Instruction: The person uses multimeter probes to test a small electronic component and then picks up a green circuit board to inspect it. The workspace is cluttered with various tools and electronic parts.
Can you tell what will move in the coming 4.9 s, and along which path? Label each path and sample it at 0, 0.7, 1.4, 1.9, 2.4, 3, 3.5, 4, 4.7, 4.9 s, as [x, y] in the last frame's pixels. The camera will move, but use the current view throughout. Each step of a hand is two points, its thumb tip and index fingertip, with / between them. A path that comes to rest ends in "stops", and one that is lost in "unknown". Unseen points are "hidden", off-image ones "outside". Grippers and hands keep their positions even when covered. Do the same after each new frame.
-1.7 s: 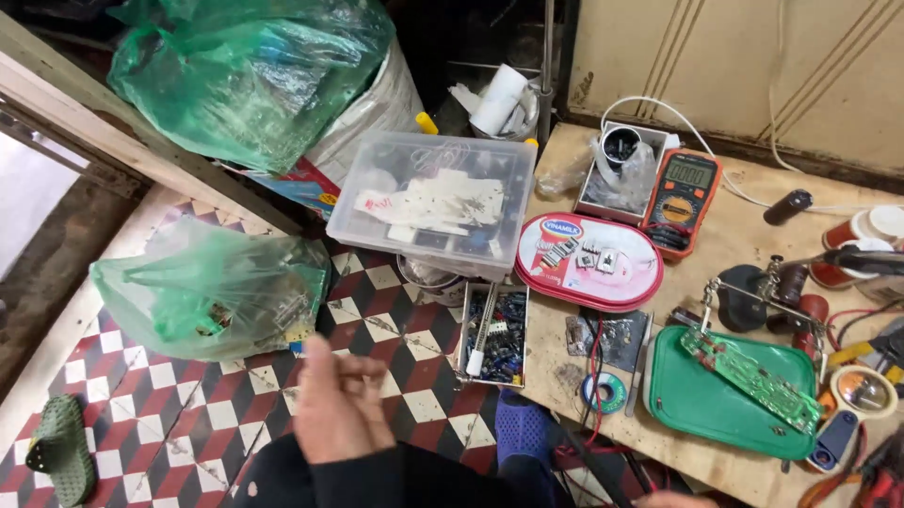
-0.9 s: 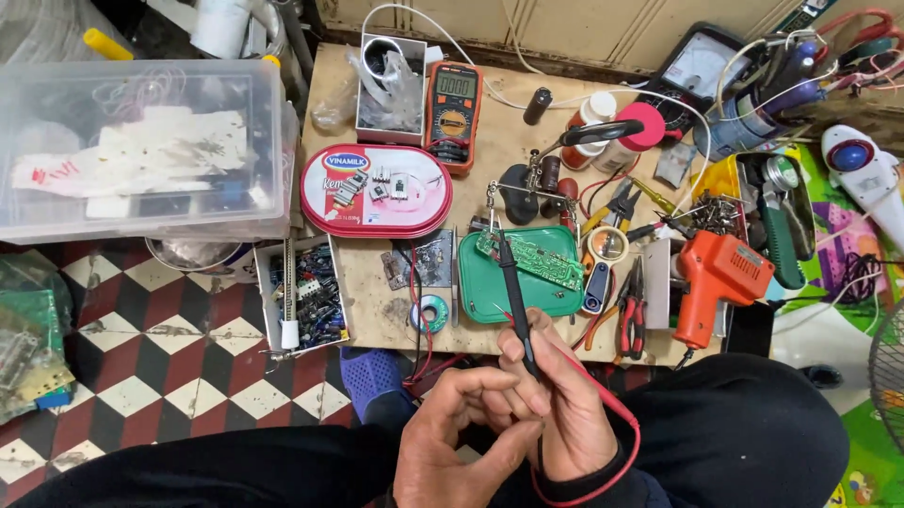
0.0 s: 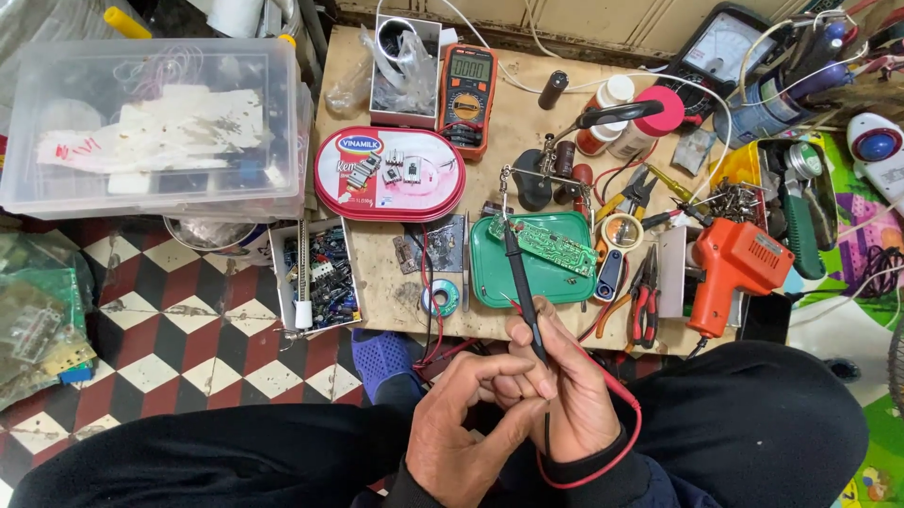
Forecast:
black multimeter probe: [524, 294] [530, 298] [570, 313] [561, 314] [549, 317] [526, 324] [520, 319] [525, 322] [483, 341] [465, 386]
red multimeter probe: [576, 356] [586, 366] [601, 386] [576, 375] [561, 374] [554, 385] [551, 382] [552, 382] [511, 398] hidden
tiny electronic component: [545, 397] [537, 400] hidden hidden hidden [457, 279] [460, 277] [465, 268] [470, 259] [460, 261]
left hand: [541, 398]/[532, 369] [532, 409]/[518, 367] [452, 338]/[450, 327] [424, 316]/[427, 291] unknown
right hand: [540, 320]/[535, 322] [548, 334]/[547, 325] [570, 337]/[565, 330] [557, 339]/[546, 336] [540, 351]/[533, 345] [522, 348]/[520, 342] [518, 344]/[515, 336] [523, 350]/[521, 343] [486, 383]/[483, 378] [480, 416]/[471, 411]

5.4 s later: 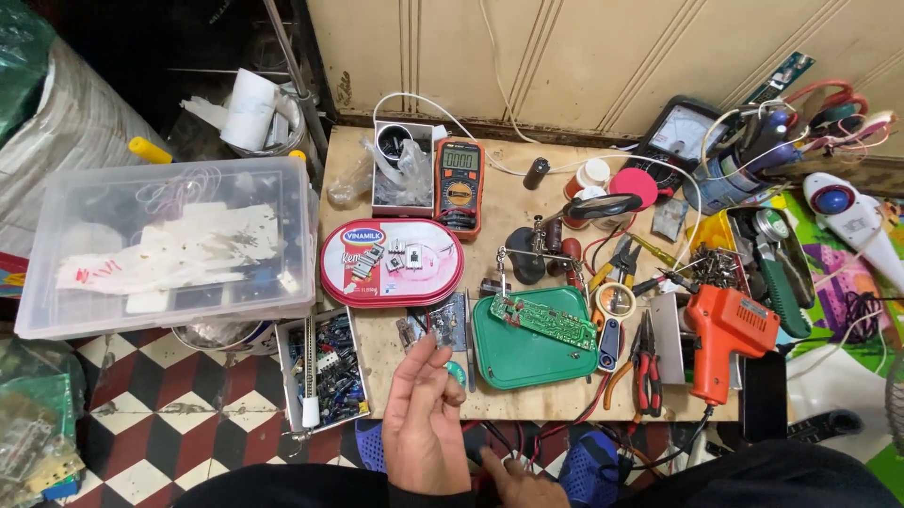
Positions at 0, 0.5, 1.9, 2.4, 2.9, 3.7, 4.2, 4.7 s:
green and brown circuit board: [545, 322] [526, 304] [508, 307] [514, 334] [521, 352] [564, 475] [541, 485] [538, 486]
left hand: [440, 373]/[433, 338] [479, 318]/[477, 306] [488, 320]/[493, 322] [494, 336]/[497, 341] [489, 348]/[493, 350] [480, 398]/[483, 383] [495, 417]/[512, 419] [490, 422]/[508, 418]
right hand: [498, 490]/[487, 441] [523, 319]/[521, 289] [498, 275]/[493, 281] [525, 343]/[510, 298] [521, 361]/[513, 324] [560, 424]/[534, 406] [539, 436]/[514, 427] [533, 435]/[513, 427]

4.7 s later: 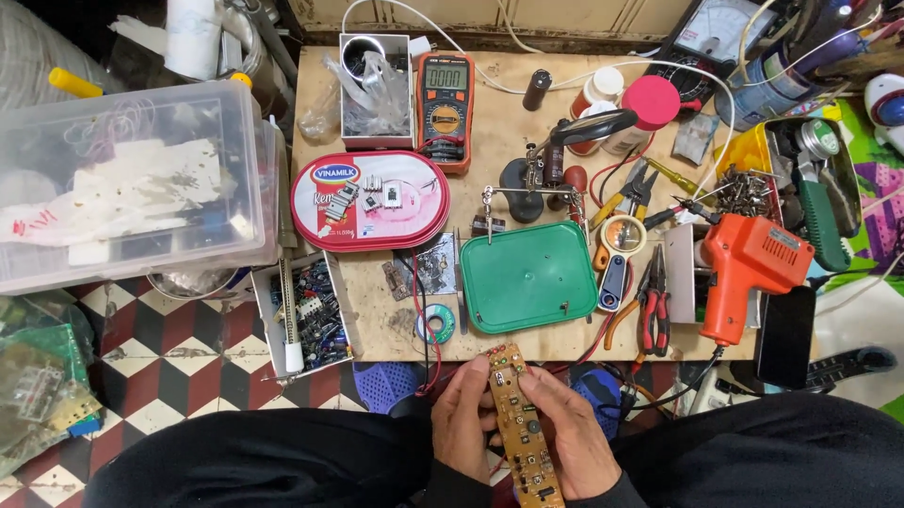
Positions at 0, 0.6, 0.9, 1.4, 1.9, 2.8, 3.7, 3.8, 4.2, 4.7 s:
green and brown circuit board: [523, 426] [517, 428] [509, 417] [509, 415] [497, 403] [513, 400] stops
left hand: [479, 362]/[500, 358] [473, 360]/[487, 367] [474, 359]/[489, 360] [474, 358]/[492, 355] [481, 360]/[488, 387] [501, 368]/[500, 400] [499, 366]/[505, 394] [499, 364]/[508, 390] [496, 362]/[516, 378] [497, 363]/[516, 376]
right hand: [521, 375]/[503, 367] [520, 382]/[493, 374] [511, 389]/[492, 373] [510, 388]/[492, 376] [526, 385]/[514, 371] [536, 374]/[530, 381] [546, 367]/[534, 379] [544, 369]/[534, 374] stops

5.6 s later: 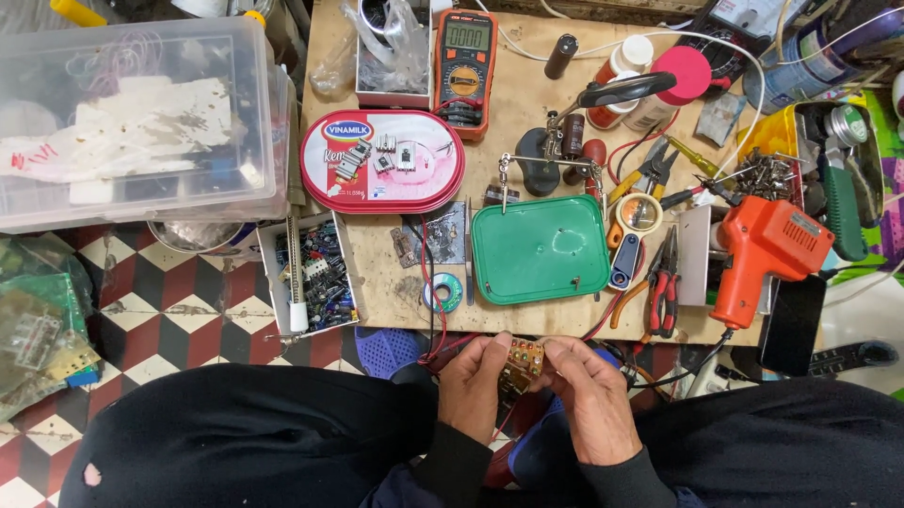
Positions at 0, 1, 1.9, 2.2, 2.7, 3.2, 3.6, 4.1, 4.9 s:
green and brown circuit board: [518, 371] [516, 372] [516, 371] [515, 371] [515, 372] [515, 371] [517, 367] [525, 354] [528, 354]
left hand: [504, 337]/[519, 355] [502, 339]/[506, 369] [500, 339]/[513, 359] [500, 338]/[513, 355] [501, 339]/[514, 359] [501, 338]/[515, 360] [501, 339]/[516, 353] [507, 342]/[522, 341] [511, 343]/[527, 331]

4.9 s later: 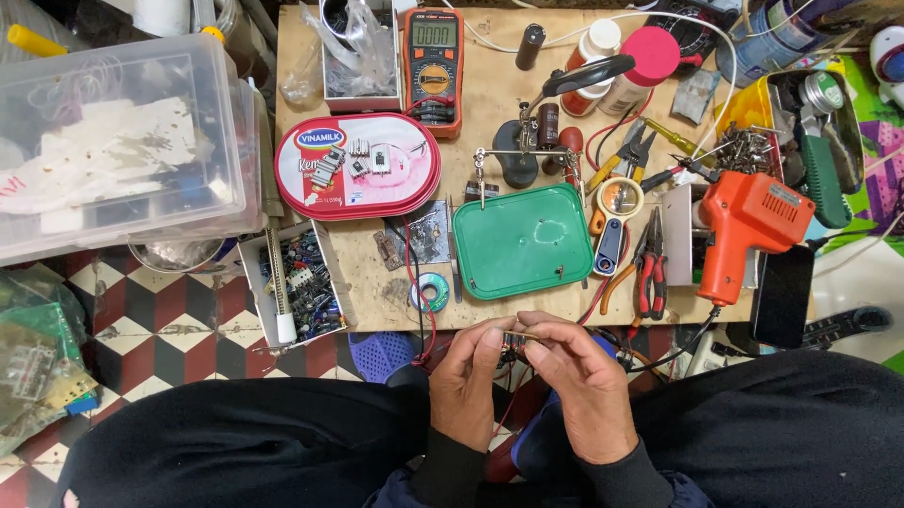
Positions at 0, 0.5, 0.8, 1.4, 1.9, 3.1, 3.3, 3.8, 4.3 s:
green and brown circuit board: [513, 346] [512, 348] [502, 383] [501, 384] [503, 392] [527, 378] [526, 383] stops
left hand: [494, 336]/[512, 323] [493, 336]/[510, 322] [483, 332]/[499, 331] [481, 330]/[498, 344] [481, 331]/[496, 355] [510, 343]/[510, 318] stops
right hand: [531, 352]/[525, 333] [528, 352]/[524, 333] [541, 342]/[522, 330] [530, 349]/[520, 326] [531, 345]/[522, 327] [552, 334]/[545, 321] [550, 334]/[546, 328] [549, 332]/[543, 337] [549, 339]/[542, 334]

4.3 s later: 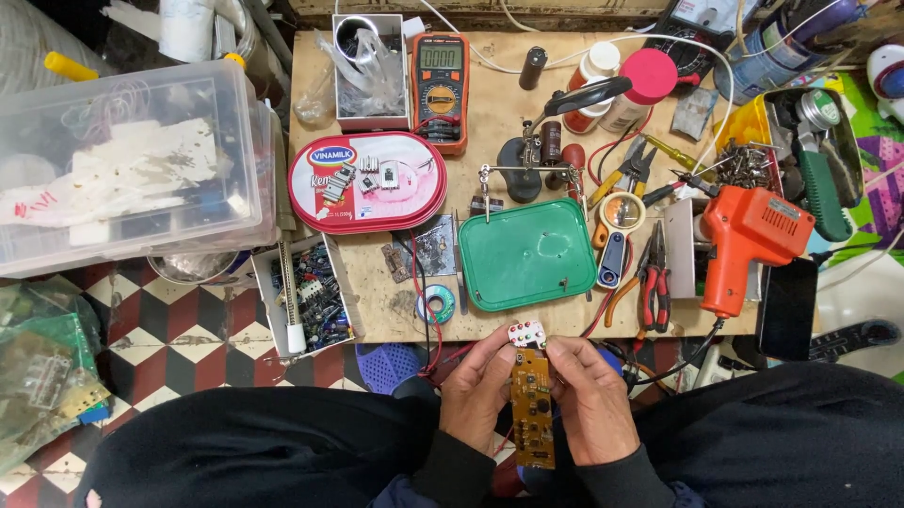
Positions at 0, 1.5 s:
green and brown circuit board: [533, 397] [521, 368]
left hand: [509, 353]/[513, 326] [517, 335]/[506, 311]

